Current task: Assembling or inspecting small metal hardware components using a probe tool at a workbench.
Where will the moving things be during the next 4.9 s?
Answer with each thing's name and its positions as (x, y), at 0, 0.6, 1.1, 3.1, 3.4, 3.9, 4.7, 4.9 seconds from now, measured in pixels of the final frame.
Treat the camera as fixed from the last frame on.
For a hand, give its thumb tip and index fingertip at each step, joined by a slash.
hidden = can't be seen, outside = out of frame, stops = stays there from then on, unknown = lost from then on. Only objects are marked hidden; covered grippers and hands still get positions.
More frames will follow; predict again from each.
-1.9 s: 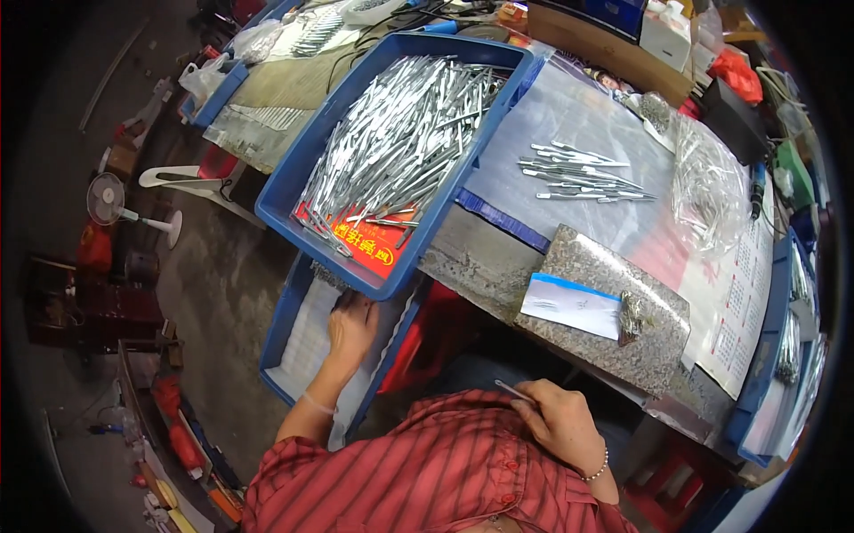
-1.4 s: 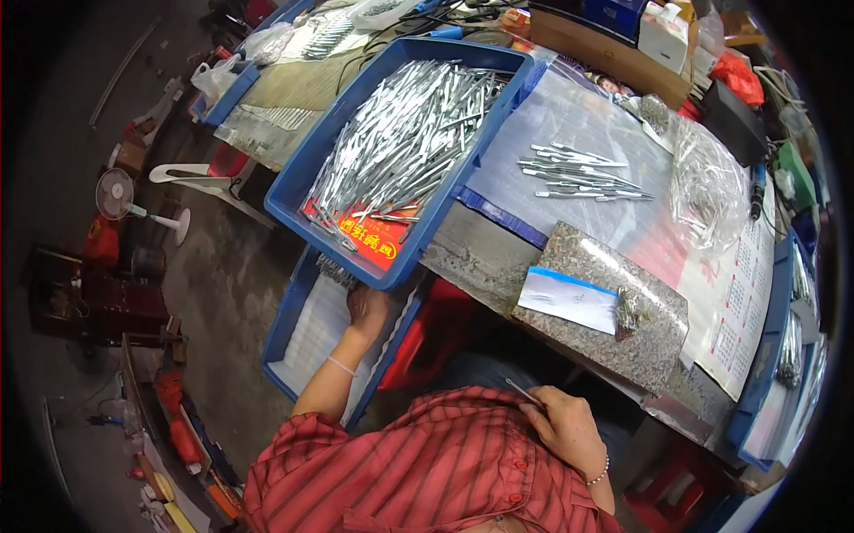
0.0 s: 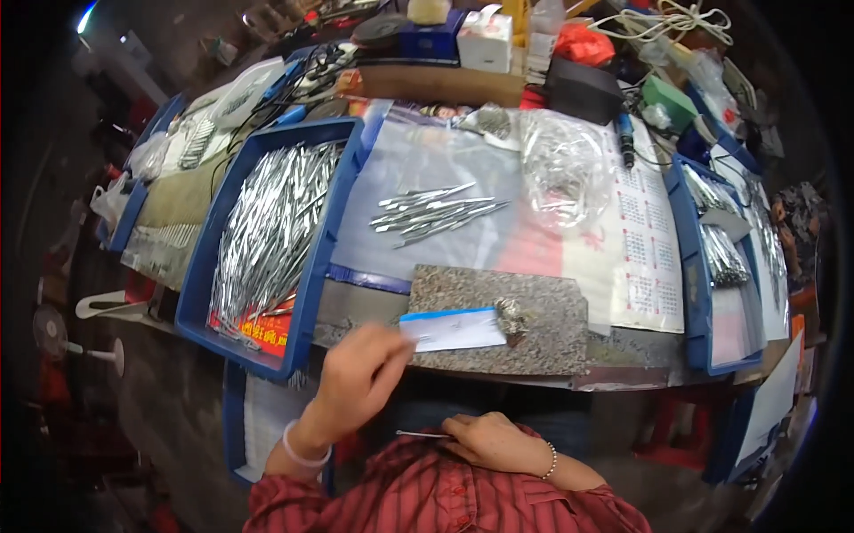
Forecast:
small hammer with thin dark handle: (427, 434) hidden hidden (573, 394) (560, 416) (504, 433) (531, 373) (539, 352)
slim silver metal handle: hidden hidden hidden (508, 394) (503, 402) (483, 389) (439, 336) (425, 320)
left hand: (406, 353)/(408, 343) (413, 183)/(403, 180) (497, 341)/(499, 332) (483, 365)/(493, 363) (478, 373)/(491, 368) (475, 370)/(484, 367) (446, 417)/(452, 417) (395, 352)/(405, 357)
right hand: (447, 446)/(453, 432) (475, 433)/(480, 423) (540, 396)/(542, 364) (532, 398)/(533, 388) (529, 407)/(526, 394) (496, 423)/(494, 397) (483, 440)/(484, 431) (533, 370)/(541, 345)

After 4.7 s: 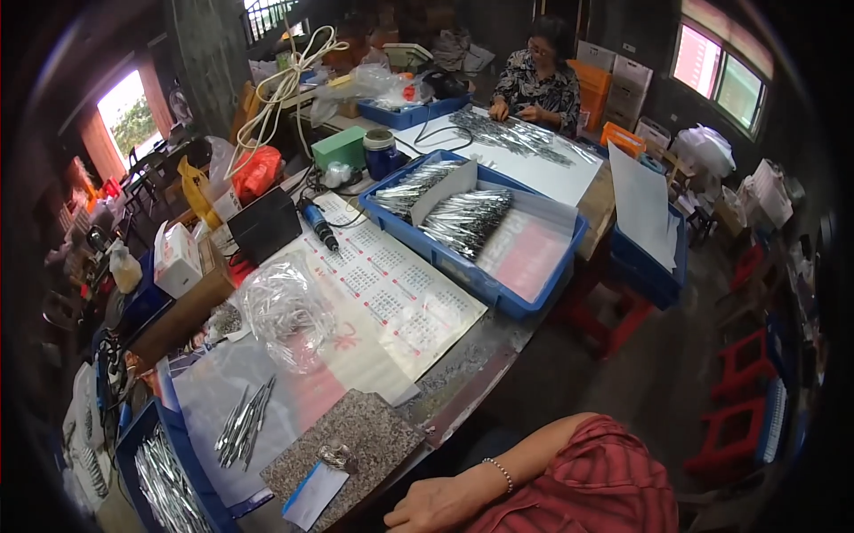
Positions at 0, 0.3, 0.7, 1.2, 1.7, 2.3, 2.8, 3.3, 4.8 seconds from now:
small hammer with thin dark handle: (380, 481) (369, 466) (352, 455) (334, 442) (331, 445) (370, 423) (367, 474) (354, 497) (321, 512)
slim silver metal handle: (317, 505) (302, 502) (280, 496) (293, 492) (298, 489) (300, 503) (318, 491) (330, 493) hidden
left hand: outside outside/(319, 531) (285, 515)/(295, 512) (288, 508)/(299, 500) (291, 507)/(303, 500) (292, 524)/(298, 515) (311, 515)/(303, 504) (324, 516)/(314, 501) (310, 520)/(300, 510)
right hand: outside/(408, 532) (379, 479)/(366, 460) (369, 452)/(361, 433) (352, 451)/(348, 440) (345, 457)/(344, 447) (361, 448)/(352, 429) (354, 470)/(359, 471) (336, 497)/(325, 484) (297, 525)/(302, 513)

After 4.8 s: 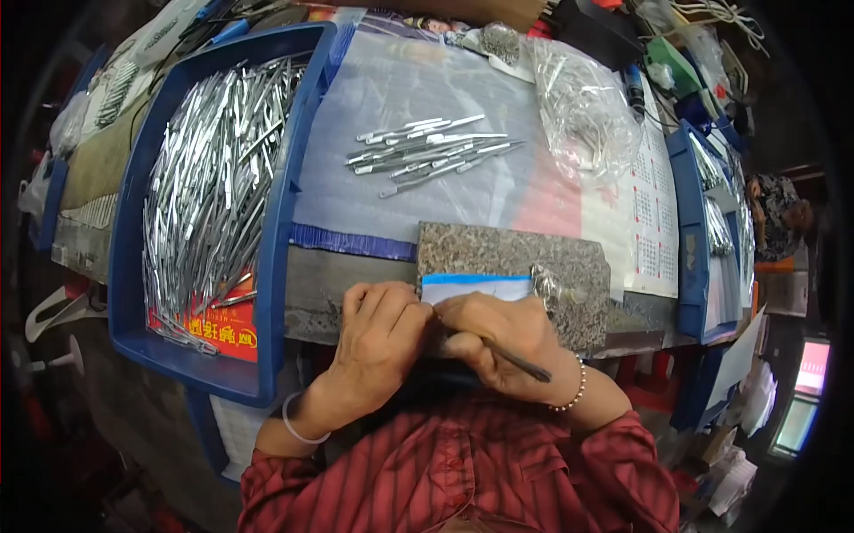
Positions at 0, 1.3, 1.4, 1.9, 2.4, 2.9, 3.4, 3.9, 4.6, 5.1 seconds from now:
small hammer with thin dark handle: (507, 356) (624, 362) (620, 368) (593, 369) (540, 383) (494, 411) (460, 423) (523, 404) (527, 394) (499, 393)
slim silver metal handle: hidden (477, 313) (476, 310) (462, 331) (286, 396) hidden hidden hidden hidden hidden
left hand: (419, 328)/(427, 309) (418, 322)/(423, 314) (417, 321)/(421, 312) (405, 350)/(406, 344) (270, 421)/(265, 420) (252, 361)/(250, 362) (274, 363)/(271, 362) (554, 529)/(587, 518) (428, 140)/(434, 116) (371, 124)/(359, 126)
right hand: (437, 342)/(463, 331) (612, 354)/(578, 338) (614, 361)/(575, 348) (563, 378)/(546, 383) (514, 407)/(505, 403) (478, 426)/(475, 416) (459, 436)/(452, 423) (501, 420)/(495, 405) (526, 414)/(520, 395) (519, 413)/(515, 397)

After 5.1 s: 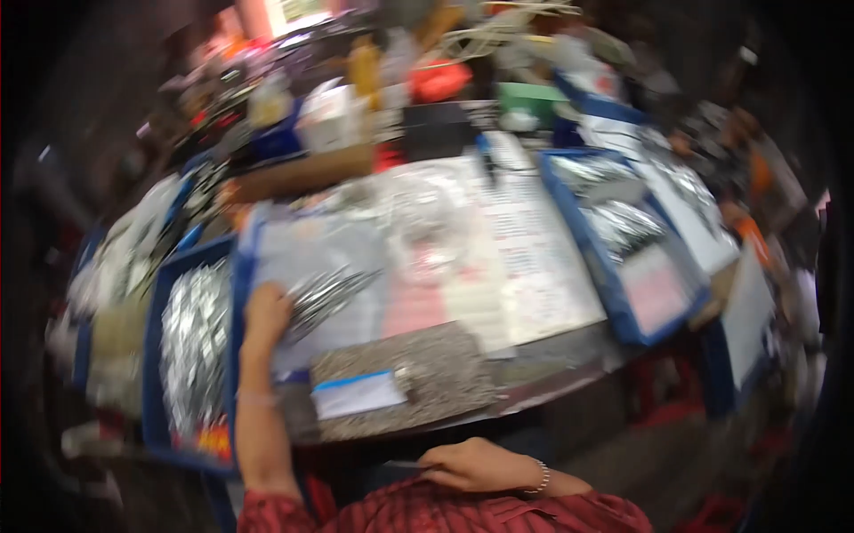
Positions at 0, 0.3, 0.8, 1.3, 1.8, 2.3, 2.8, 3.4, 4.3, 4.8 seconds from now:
small hammer with thin dark handle: (406, 465) (424, 457) (459, 439) (410, 232) (413, 225) (470, 253) (493, 421) (484, 430) (430, 489) (419, 517)
slim silver metal handle: hidden hidden (395, 470) (358, 485) (353, 477) (372, 472) (418, 437) (416, 469) (393, 451) (398, 467)
small shiny metal clip: hidden hidden hidden hidden hidden hidden (430, 436) (449, 425) (390, 447) hidden
left hand: (284, 298)/(279, 301) (300, 384)/(307, 386) (372, 468)/(372, 464) (332, 469)/(339, 468) (330, 463)/(333, 459) (351, 453)/(349, 443) (399, 444)/(401, 434) (384, 439)/(384, 427) (377, 435)/(379, 427) (385, 469)/(397, 463)
right hand: (429, 479)/(427, 467) (432, 451)/(421, 432) (427, 471)/(421, 464) (421, 260)/(421, 259) (422, 255)/(425, 257) (454, 283)/(453, 279) (456, 442)/(452, 433) (444, 450)/(438, 415) (413, 473)/(400, 456) (422, 475)/(410, 467)

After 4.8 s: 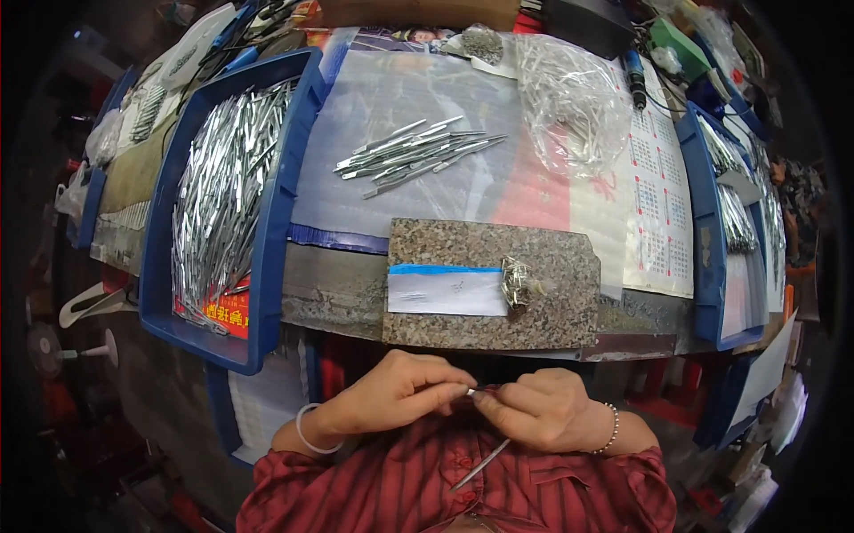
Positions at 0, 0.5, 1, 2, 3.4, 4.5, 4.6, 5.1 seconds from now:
small hammer with thin dark handle: (483, 464) (551, 378) (457, 345) (593, 390) (559, 323) (450, 426) (444, 433) (497, 415)
slim silver metal handle: (474, 393) (400, 313) (393, 315) (469, 308) (445, 301) hidden hidden hidden
left hand: (459, 392)/(471, 385) (361, 322)/(369, 322) (367, 319)/(374, 319) (428, 316)/(443, 298) (401, 305)/(401, 301) (265, 357)/(263, 352) (284, 360)/(282, 353) (468, 443)/(462, 438)
right hand: (500, 410)/(492, 398) (508, 379)/(493, 330) (418, 341)/(421, 311) (576, 400)/(575, 356) (525, 317)/(502, 300) (425, 445)/(420, 442) (420, 455)/(415, 452) (420, 514)/(403, 511)

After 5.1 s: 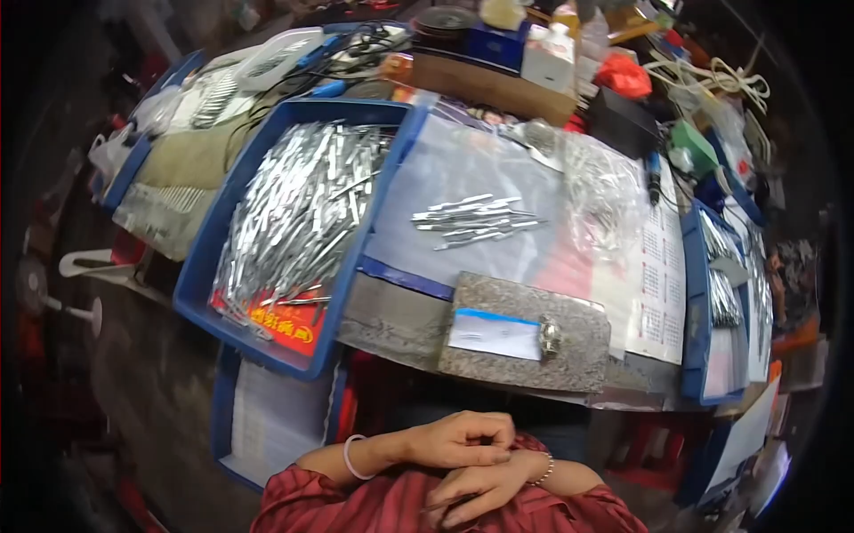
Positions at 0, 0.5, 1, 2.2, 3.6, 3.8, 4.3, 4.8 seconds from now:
small hammer with thin dark handle: (530, 436) (573, 420) (566, 440) hidden (564, 425) (557, 436) (559, 448) (514, 453)
slim silver metal handle: hidden hidden hidden (458, 413) (498, 391) (504, 393) (509, 392) (499, 393)
left hand: (503, 459)/(496, 456) (475, 266)/(474, 259) (444, 201)/(439, 200) (440, 410)/(427, 398) (488, 377)/(503, 372) (494, 379)/(508, 374) (495, 374)/(511, 368) (492, 374)/(505, 376)
right hand: (450, 524)/(431, 523) (547, 447)/(532, 451) (546, 461)/(533, 459) (590, 222)/(588, 213) (536, 411)/(537, 398) (530, 416)/(531, 399) (531, 416)/(534, 399) (510, 422)/(508, 400)

